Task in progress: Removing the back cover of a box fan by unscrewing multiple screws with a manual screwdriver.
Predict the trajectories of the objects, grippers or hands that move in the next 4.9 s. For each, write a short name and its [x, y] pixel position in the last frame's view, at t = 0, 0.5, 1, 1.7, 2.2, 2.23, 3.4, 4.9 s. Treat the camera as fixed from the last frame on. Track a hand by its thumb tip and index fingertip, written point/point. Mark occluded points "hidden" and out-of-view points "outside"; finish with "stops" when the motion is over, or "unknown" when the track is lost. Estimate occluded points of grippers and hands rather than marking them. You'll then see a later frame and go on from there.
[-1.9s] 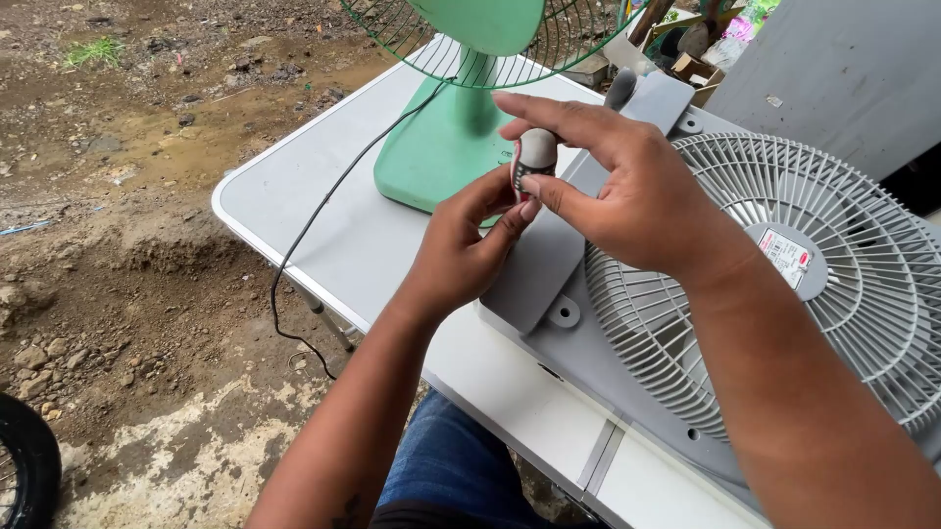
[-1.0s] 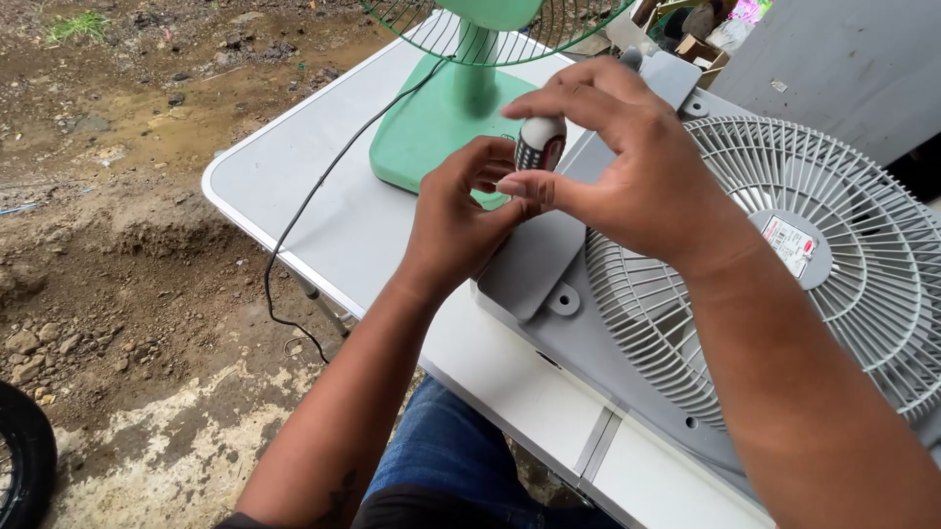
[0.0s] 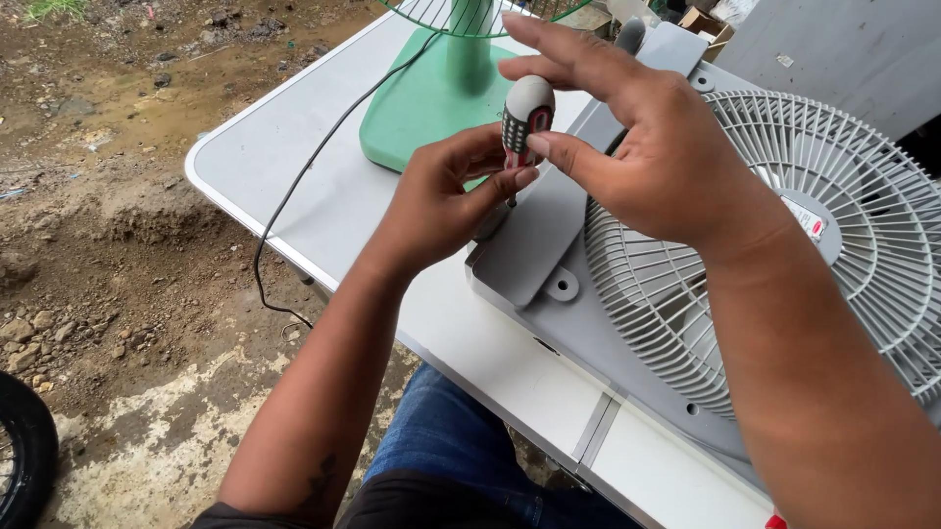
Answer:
screwdriver with red, grey and black handle: [522, 129] [522, 121] [516, 127] [533, 128] [529, 122] [527, 123] [539, 90] [532, 117]
left hand: [533, 172]/[538, 156] [520, 162]/[523, 132] [547, 174]/[513, 126] [563, 179]/[525, 145] [534, 165]/[544, 131] [536, 167]/[541, 132] [555, 131]/[549, 65] [565, 163]/[537, 137]
right hand: [541, 145]/[513, 20] [503, 160]/[498, 50] [509, 139]/[507, 48] [500, 144]/[512, 75] [539, 128]/[520, 20] [543, 130]/[519, 23] [550, 90]/[547, 47] [517, 116]/[517, 55]

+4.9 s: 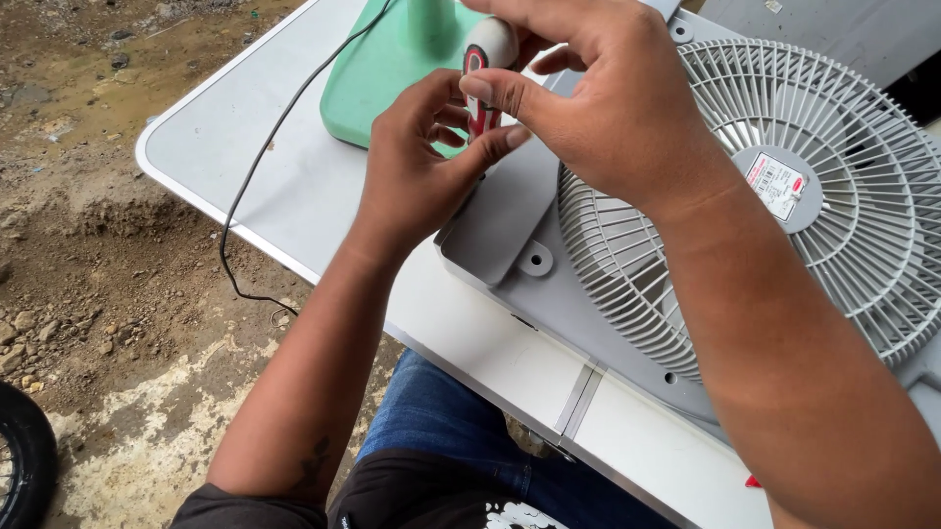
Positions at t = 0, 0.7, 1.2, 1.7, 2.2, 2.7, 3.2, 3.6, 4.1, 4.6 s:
screwdriver with red, grey and black handle: [484, 81] [483, 83] [483, 74] [482, 73] [484, 58] [491, 78] [494, 78] [489, 79] [478, 91] [491, 70]
left hand: [524, 131]/[494, 104] [514, 123]/[481, 84] [510, 119]/[496, 50] [501, 106]/[482, 57] [507, 87]/[483, 30] [506, 114]/[489, 58] [503, 111]/[491, 49] [471, 125]/[495, 44] [501, 135]/[465, 80] [495, 125]/[494, 77]
right hand: [464, 81]/[457, 10] [452, 100]/[455, 10] [484, 64]/[486, 39] [481, 68]/[487, 41] [486, 42]/[481, 8] [476, 81]/[481, 20] [479, 80]/[492, 46] [461, 80]/[490, 21] [479, 111]/[458, 35] [439, 79]/[493, 31]

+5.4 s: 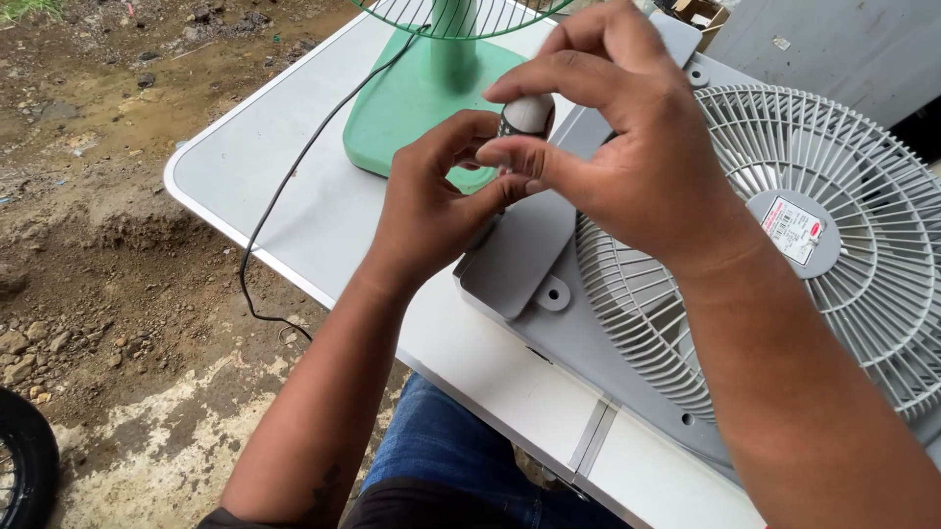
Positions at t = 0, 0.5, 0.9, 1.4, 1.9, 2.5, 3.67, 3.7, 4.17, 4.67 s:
screwdriver with red, grey and black handle: [522, 132] [507, 142] [518, 134] [499, 133] [505, 130] [514, 134] [515, 121] [516, 119] [525, 101] [498, 53]
left hand: [536, 177]/[507, 150] [539, 175]/[513, 165] [541, 178]/[526, 122] [514, 169]/[527, 145] [517, 169]/[514, 133] [516, 173]/[495, 98] [527, 156]/[504, 76] [527, 154]/[506, 74] [536, 144]/[502, 57] [515, 75]/[471, 11]
right hand: [484, 151]/[496, 92] [498, 132]/[495, 76] [488, 158]/[497, 55] [512, 140]/[490, 61] [508, 127]/[500, 52] [508, 136]/[507, 60] [509, 119]/[527, 48] [510, 118]/[529, 47] [519, 101]/[551, 50] [597, 95]/[580, 61]

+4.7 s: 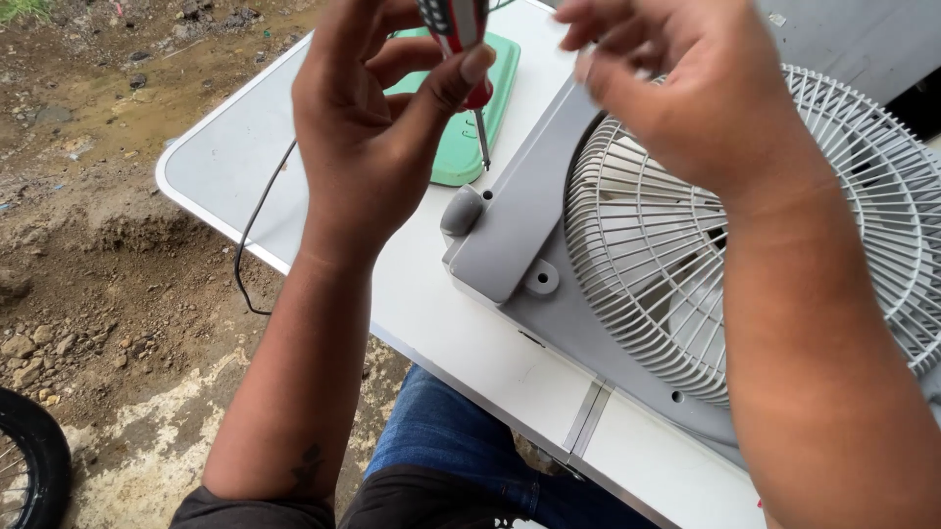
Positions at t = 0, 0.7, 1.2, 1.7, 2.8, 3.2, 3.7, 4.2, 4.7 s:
screwdriver with red, grey and black handle: [465, 37] [434, 10] [840, 95] [838, 153] [872, 161] outside outside outside outside
small metal screw: [487, 166] outside hidden hidden hidden hidden hidden hidden hidden
left hand: [484, 59]/outside [464, 44]/outside [808, 121]/[847, 58] [798, 181]/[857, 114] [819, 176]/[854, 136] [824, 230]/[844, 154] [808, 238]/[809, 183] [798, 237]/[802, 182] [786, 181]/[786, 185]
right hand: [570, 77]/[552, 43] outside outside outside [844, 179]/[875, 134] outside outside outside outside

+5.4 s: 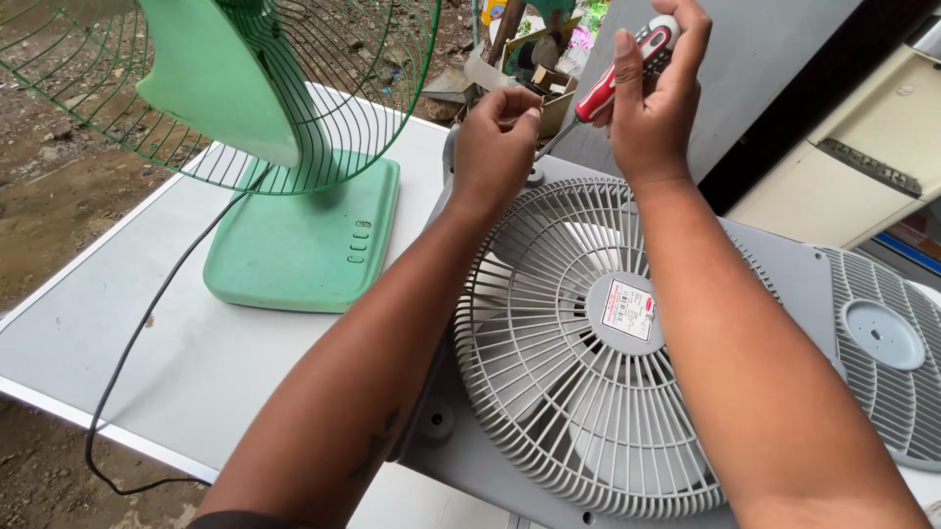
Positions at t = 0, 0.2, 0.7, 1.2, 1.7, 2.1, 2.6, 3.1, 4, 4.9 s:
screwdriver with red, grey and black handle: [617, 81] [594, 85] [552, 105] [539, 116] [541, 118] [542, 112] [532, 116] [531, 116] [540, 114] [534, 106]
left hand: [537, 109]/[546, 102] [538, 114]/[554, 103] [516, 128]/[529, 104] [471, 165]/[455, 137] [497, 169]/[519, 133] [536, 161]/[541, 143] [535, 150]/[535, 141] [542, 140]/[550, 134] [552, 144]/[549, 136] [530, 130]/[531, 127]
right hand: [628, 39]/[649, 20] [590, 53]/[616, 29] [537, 76]/[543, 49] [520, 103]/[529, 78] [523, 84]/[550, 90] [521, 82]/[567, 104] [512, 89]/[547, 111] [520, 93]/[534, 113] [519, 90]/[561, 101] [516, 87]/[544, 71]

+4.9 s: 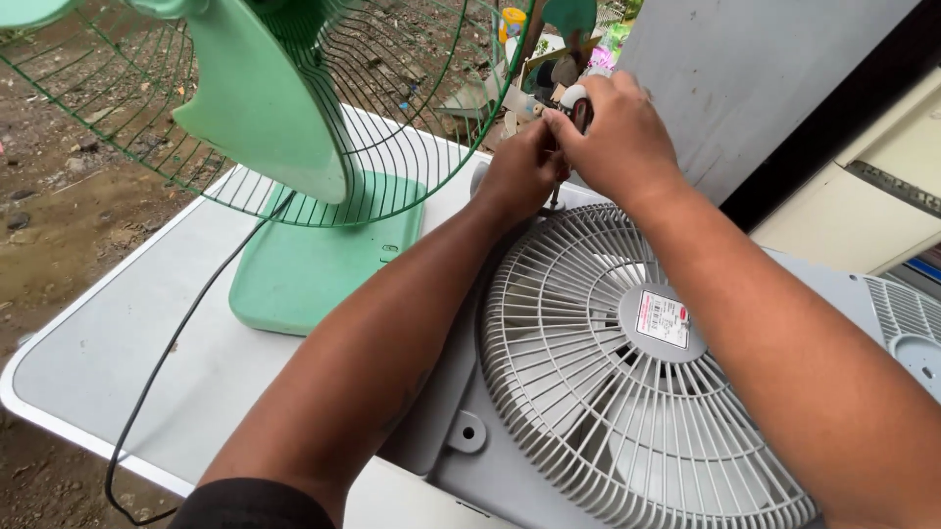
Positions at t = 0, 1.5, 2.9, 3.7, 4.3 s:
left hand: [562, 153]/[563, 149] [582, 158]/[579, 152] [589, 166]/[562, 154] [577, 158]/[573, 140] [607, 159]/[564, 155]
right hand: [550, 110]/[579, 93] [571, 122]/[566, 69] [551, 138]/[550, 73] [561, 124]/[572, 31] [667, 319]/[650, 261]

